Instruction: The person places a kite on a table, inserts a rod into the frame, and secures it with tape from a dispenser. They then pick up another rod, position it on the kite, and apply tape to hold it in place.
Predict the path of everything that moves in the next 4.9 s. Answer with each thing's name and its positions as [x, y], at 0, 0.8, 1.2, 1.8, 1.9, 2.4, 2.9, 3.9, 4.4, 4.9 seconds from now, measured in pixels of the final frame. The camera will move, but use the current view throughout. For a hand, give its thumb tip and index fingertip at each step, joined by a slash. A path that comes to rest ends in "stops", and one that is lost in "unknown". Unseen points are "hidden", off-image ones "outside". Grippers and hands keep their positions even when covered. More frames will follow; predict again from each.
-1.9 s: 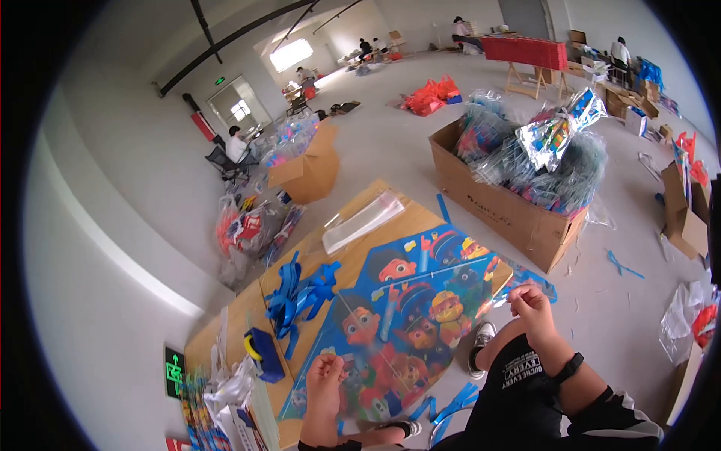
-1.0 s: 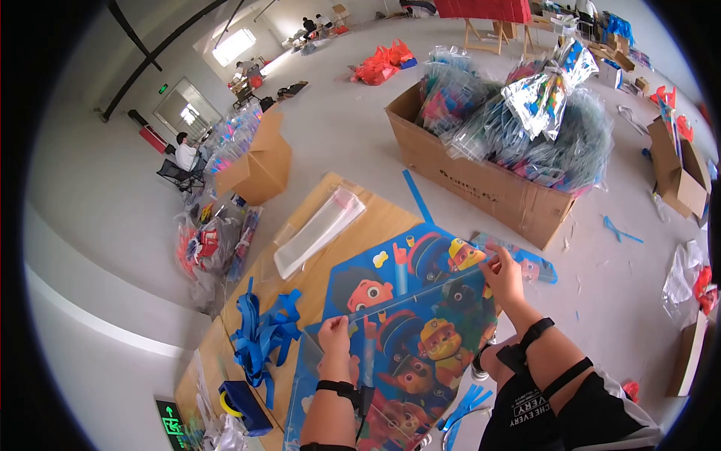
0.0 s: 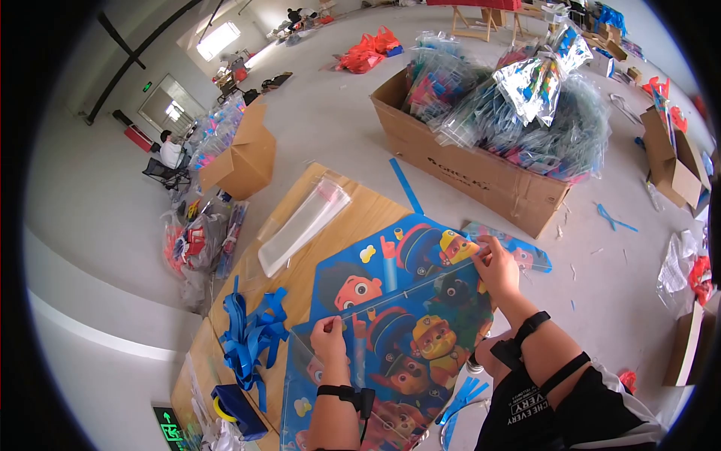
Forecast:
blue cartoon-print kite: [381, 370] [381, 371] [380, 369] [383, 369] [386, 367] [392, 368] [393, 365] [350, 383] stops
left hand: [336, 318]/[334, 319] [338, 318]/[335, 321] [334, 321]/[325, 324] [362, 331]/[354, 314] [364, 331]/[356, 314] [367, 330]/[360, 315] [365, 331]/[358, 315] [359, 334]/[344, 322] [359, 335]/[344, 323] [357, 334]/[350, 318]
right hand: [475, 259]/[480, 243] [475, 261]/[483, 256] [475, 262]/[486, 256] [481, 259]/[489, 254] [476, 262]/[481, 255] [401, 328]/[392, 298] [468, 301]/[468, 265] [358, 301]/[351, 298] stops

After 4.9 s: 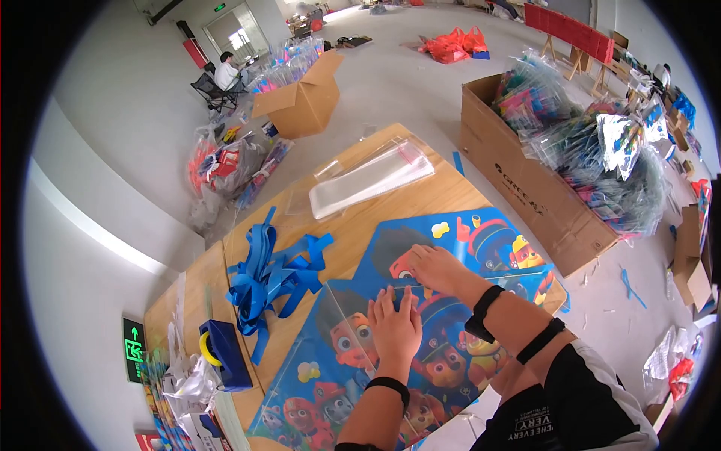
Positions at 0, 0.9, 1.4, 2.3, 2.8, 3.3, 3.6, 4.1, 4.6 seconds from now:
blue cartoon-print kite: [366, 361] [382, 359] stops
short clear tape piece: hidden hidden hidden hidden hidden hidden hidden [227, 393] outside
left hand: [411, 309]/[408, 289] [420, 309]/[415, 285] [489, 310]/[477, 284] [327, 396]/[320, 384] [213, 384]/[217, 377] [197, 366]/[213, 358] [216, 376]/[223, 378] [239, 396]/[240, 404] outside
right hand: [414, 273]/[416, 266] [610, 353]/[614, 340] [587, 372]/[584, 362] [534, 382]/[535, 381] [531, 381]/[532, 384] [536, 389]/[538, 389] [530, 389]/[534, 390] [527, 392]/[530, 390] outside

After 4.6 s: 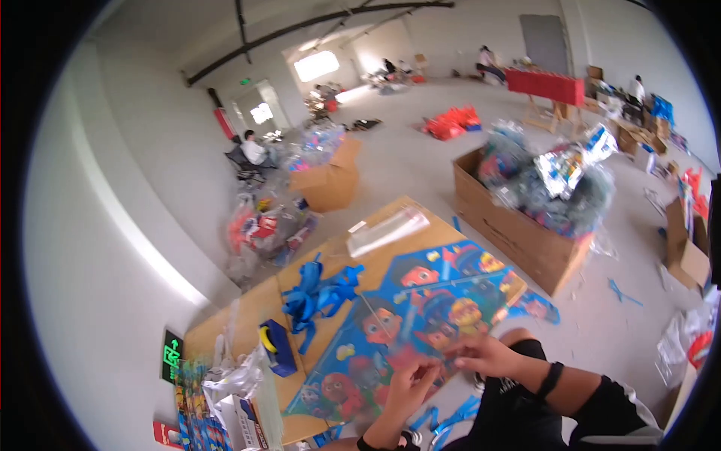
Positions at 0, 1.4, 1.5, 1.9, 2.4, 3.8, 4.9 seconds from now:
short clear tape piece: [439, 361] [472, 291] [468, 286] [455, 282] [456, 283] hidden hidden
left hand: [434, 369]/[435, 363] [472, 297]/[465, 302] [468, 292]/[457, 299] [456, 287]/[445, 291] [457, 287]/[446, 291] [461, 294]/[460, 280] [271, 383]/[272, 379]
right hand: [457, 363]/[449, 349] [476, 283]/[475, 279] [471, 280]/[471, 277] [457, 276]/[459, 265] [457, 277]/[460, 268] [506, 258]/[504, 258] [504, 339]/[505, 343]

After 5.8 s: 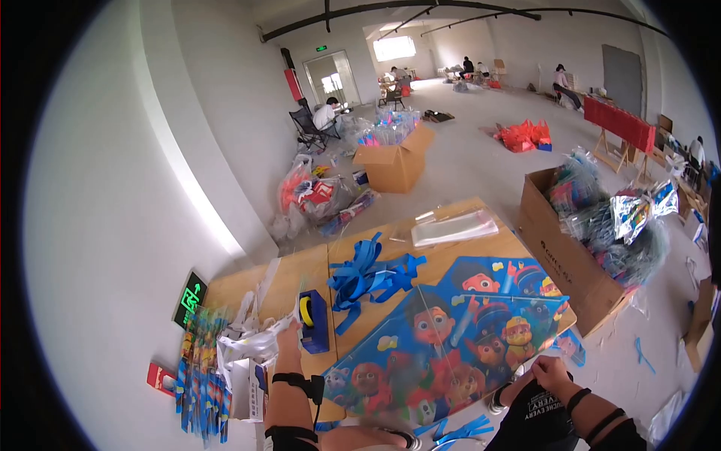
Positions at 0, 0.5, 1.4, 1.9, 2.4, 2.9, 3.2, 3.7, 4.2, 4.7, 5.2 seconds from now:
short clear tape piece: hidden [304, 350] [485, 380] [506, 398] [515, 397] [515, 404] [518, 409] [514, 412] [502, 410] [502, 393] [576, 390]
left hand: [291, 321]/[298, 327] [308, 353]/[307, 359] [435, 385]/[471, 388] [469, 390]/[506, 397] [507, 401]/[516, 393] [505, 409]/[509, 406] [515, 417]/[517, 408] [511, 420]/[513, 414] [496, 411]/[496, 408] [491, 397]/[487, 392] [555, 422]/[548, 418]
right hand: [535, 366]/[535, 371] [527, 371]/[528, 373] [500, 397]/[495, 377] [514, 403]/[514, 399] [520, 406]/[524, 401] [519, 417]/[523, 414] [519, 417]/[523, 419] [516, 419]/[520, 420] [506, 425]/[505, 412] [519, 395]/[516, 383] [610, 412]/[616, 347]

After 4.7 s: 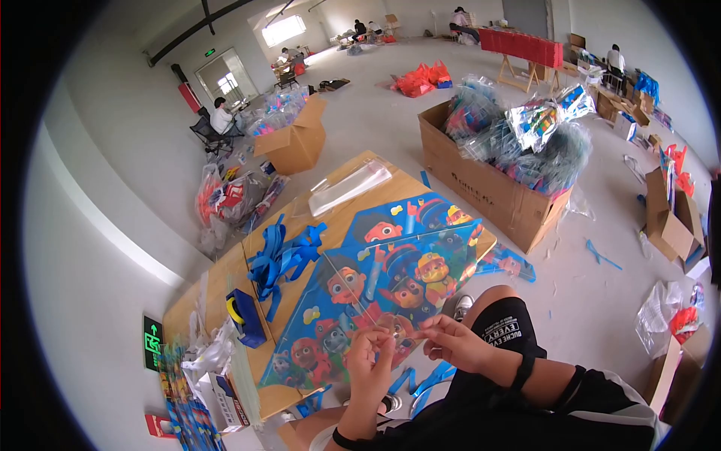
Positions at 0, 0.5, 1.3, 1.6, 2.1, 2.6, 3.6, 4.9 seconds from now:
short clear tape piece: [407, 337] [444, 327] [429, 341] [423, 348] [408, 360] [417, 378] [400, 367] [406, 357]
left hand: [392, 343]/[386, 339] [429, 368]/[420, 363] [427, 357]/[415, 351] [434, 391]/[417, 394] [436, 369]/[420, 363] [441, 365]/[446, 367] [377, 373]/[385, 369] [384, 358]/[382, 350]
right hand: [430, 335]/[424, 323] [512, 348]/[490, 267] [467, 383]/[452, 308] [514, 356]/[490, 269] [487, 413]/[478, 350] [467, 423]/[452, 404] [420, 374]/[422, 370] [429, 357]/[428, 363]

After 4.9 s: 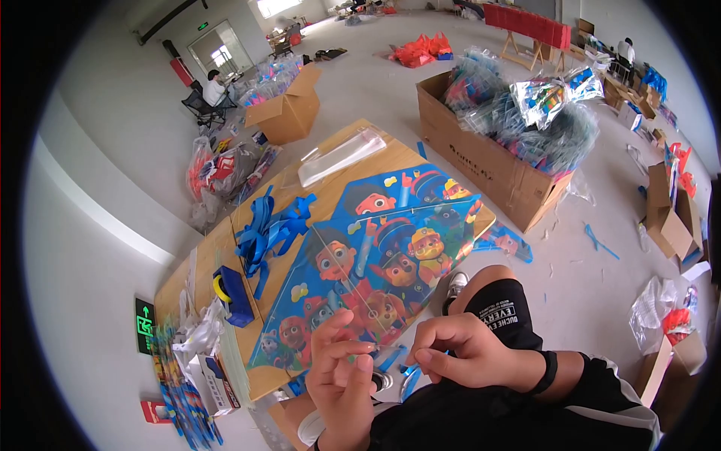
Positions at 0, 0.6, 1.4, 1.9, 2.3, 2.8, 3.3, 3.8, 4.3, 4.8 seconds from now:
blue cartoon-print kite: [353, 284] [353, 284] [353, 284] [353, 284] [353, 284] [374, 280] [377, 274] [381, 268] [384, 260] [394, 240]
short clear tape piece: [394, 355] [396, 289] [406, 221] [408, 215] stops
left hand: [369, 355]/[367, 347] [387, 285]/[378, 277] [402, 211]/[401, 213] [404, 204]/[403, 206] [405, 206]/[402, 205] [409, 208]/[402, 209] [409, 208]/[402, 209] [407, 207]/[401, 208] [405, 207]/[401, 209] [399, 197]/[402, 199]
right hand: [420, 356]/[419, 362] [409, 300]/[404, 296] [412, 228]/[412, 236] [413, 219]/[415, 227] [414, 217]/[413, 224] [415, 215]/[413, 225] [415, 218]/[413, 226] [413, 220]/[413, 227] [417, 225]/[421, 214] [413, 224]/[416, 215]

